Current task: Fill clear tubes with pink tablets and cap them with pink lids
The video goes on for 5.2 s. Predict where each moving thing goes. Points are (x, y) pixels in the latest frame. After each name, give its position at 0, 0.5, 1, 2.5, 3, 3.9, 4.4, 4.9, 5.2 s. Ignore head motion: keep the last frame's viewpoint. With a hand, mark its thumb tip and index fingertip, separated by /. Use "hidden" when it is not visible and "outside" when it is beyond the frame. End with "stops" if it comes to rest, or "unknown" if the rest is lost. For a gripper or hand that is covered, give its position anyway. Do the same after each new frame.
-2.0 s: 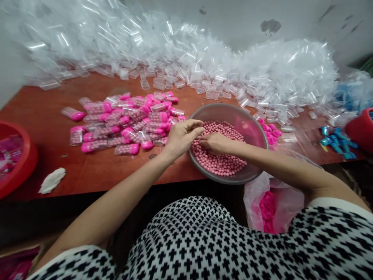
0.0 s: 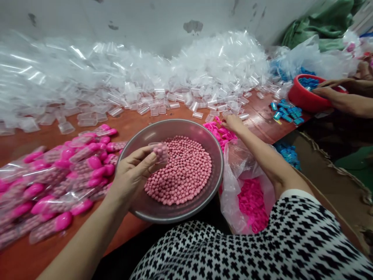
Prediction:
clear plastic tube: (160, 153) (155, 158) (150, 163) (148, 171) (147, 169) (67, 158) hidden hidden hidden
pink lid: (218, 121) (216, 110) (157, 146) (151, 163) (150, 159) (74, 144) hidden hidden hidden
clear plastic tube: hidden hidden hidden hidden hidden hidden (200, 115) (169, 150) (166, 154)
left hand: (159, 152)/(159, 146) (154, 159)/(159, 150) (150, 166)/(159, 152) (156, 175)/(163, 176) (146, 171)/(156, 163) (71, 150)/(65, 144) (133, 161)/(131, 145) (141, 159)/(143, 146) (137, 159)/(140, 147)
right hand: (221, 123)/(223, 123) (217, 117)/(218, 115) (158, 165)/(159, 151) (160, 172)/(147, 161) (158, 180)/(134, 152) (188, 123)/(187, 102) (204, 122)/(209, 118) (175, 156)/(172, 155) (165, 184)/(155, 185)

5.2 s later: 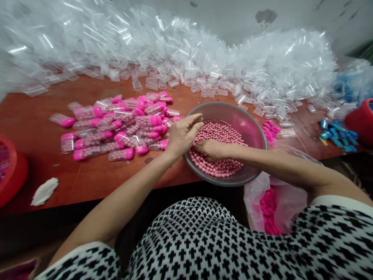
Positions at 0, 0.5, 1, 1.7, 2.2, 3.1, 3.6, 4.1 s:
clear plastic tube: (216, 129) (218, 132) (224, 137) (225, 136) (224, 138) (223, 140) (220, 133) (221, 133)
left hand: (204, 123)/(204, 115) (218, 135)/(220, 126) (228, 139)/(225, 135) (232, 139)/(228, 133) (231, 140)/(226, 137) (229, 143)/(221, 137) (225, 134)/(219, 130) (228, 134)/(222, 131)
right hand: (204, 155)/(194, 153) (222, 141)/(218, 124) (224, 145)/(222, 133) (225, 144)/(223, 132) (225, 145)/(224, 136) (225, 149)/(226, 148) (278, 122)/(274, 122) (273, 122)/(273, 122)

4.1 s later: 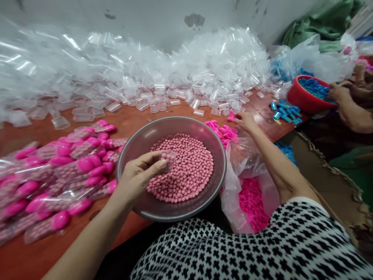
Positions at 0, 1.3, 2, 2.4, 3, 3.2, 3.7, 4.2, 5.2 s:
clear plastic tube: (167, 159) (152, 173) (153, 163) (149, 165) hidden hidden hidden hidden hidden
pink lid: (232, 116) (155, 165) (156, 153) (151, 155) hidden hidden hidden hidden hidden
clear plastic tube: hidden hidden hidden hidden (198, 112) (198, 111) (183, 117) (173, 159) (168, 159)
left hand: (171, 160)/(170, 154) (158, 176)/(166, 172) (154, 166)/(158, 159) (153, 167)/(156, 161) (66, 146)/(49, 135) (101, 150)/(95, 139) (169, 147)/(166, 134) (164, 166)/(163, 161) (168, 168)/(173, 153)
right hand: (230, 119)/(231, 118) (163, 175)/(160, 172) (162, 172)/(151, 144) (155, 172)/(150, 147) (202, 110)/(200, 105) (200, 115)/(198, 112) (184, 116)/(181, 116) (178, 160)/(167, 155) (168, 174)/(165, 153)

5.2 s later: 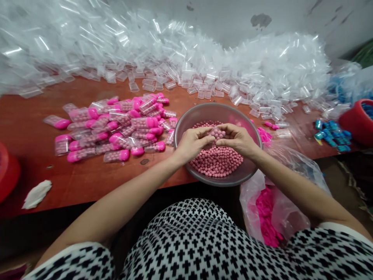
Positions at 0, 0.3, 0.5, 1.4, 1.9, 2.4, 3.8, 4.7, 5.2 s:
clear plastic tube: (216, 134) (220, 138) (218, 139) (214, 134) (223, 131) (211, 133) (205, 133) hidden hidden
pink lid: (271, 125) (271, 125) (271, 125) (269, 123) (230, 118) (218, 121) (209, 126) hidden hidden
clear plastic tube: hidden hidden hidden hidden hidden hidden hidden (254, 112) (235, 121)
left hand: (219, 139)/(220, 132) (225, 140)/(220, 135) (227, 141)/(219, 136) (222, 134)/(215, 130) (225, 132)/(222, 129) (213, 138)/(215, 133) (208, 135)/(208, 131) (167, 110)/(165, 100) (204, 126)/(203, 120)
right hand: (216, 145)/(214, 129) (224, 143)/(221, 137) (223, 145)/(224, 144) (270, 127)/(272, 128) (233, 134)/(241, 129) (218, 136)/(223, 123) (203, 141)/(206, 118) (254, 118)/(253, 116) (236, 125)/(233, 118)

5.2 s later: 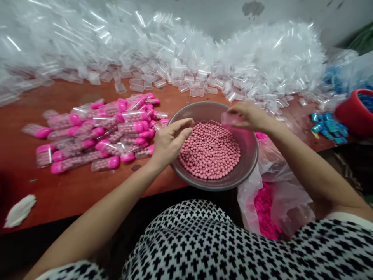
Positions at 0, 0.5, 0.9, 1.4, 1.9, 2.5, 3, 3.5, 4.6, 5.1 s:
clear plastic tube: (230, 119) (198, 145) (207, 134) (209, 142) (205, 133) (209, 137) (211, 141) (200, 141) (206, 147) hidden
pink lid: hidden hidden hidden hidden hidden hidden (221, 134) (207, 135) (214, 142) hidden
left hand: (194, 129)/(193, 122) (187, 130)/(190, 120) (210, 141)/(210, 134) (218, 150)/(213, 140) (211, 137)/(206, 131) (214, 139)/(211, 134) (214, 146)/(215, 137) (205, 143)/(209, 136) (207, 145)/(210, 141) unknown
right hand: (231, 124)/(228, 116) (200, 157)/(194, 149) (207, 146)/(206, 134) (214, 144)/(214, 144) (257, 122)/(253, 121) (269, 127)/(269, 127) (219, 138)/(217, 133) (212, 140)/(207, 137) (214, 139)/(206, 145) (228, 103)/(219, 107)

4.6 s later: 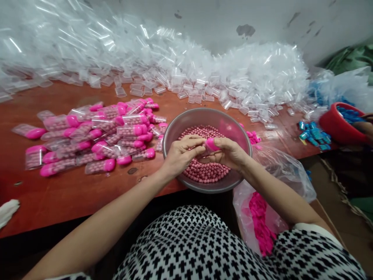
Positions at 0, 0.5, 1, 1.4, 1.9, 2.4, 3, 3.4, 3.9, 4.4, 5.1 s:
clear plastic tube: hidden hidden hidden (230, 112) (220, 120) (199, 137) (213, 141) (209, 143) (211, 142) (211, 144) (206, 149)
pink lid: hidden hidden hidden hidden hidden hidden hidden hidden (258, 136) (246, 121) (216, 141)
right hand: (212, 142)/(205, 147) (225, 109)/(217, 113) (226, 106)/(223, 106) (231, 110)/(230, 107) (195, 147)/(196, 148) (201, 148)/(197, 135) (217, 143)/(211, 138) (225, 150)/(225, 144) (255, 139)/(253, 139) (239, 134)/(239, 128) (213, 150)/(218, 153)

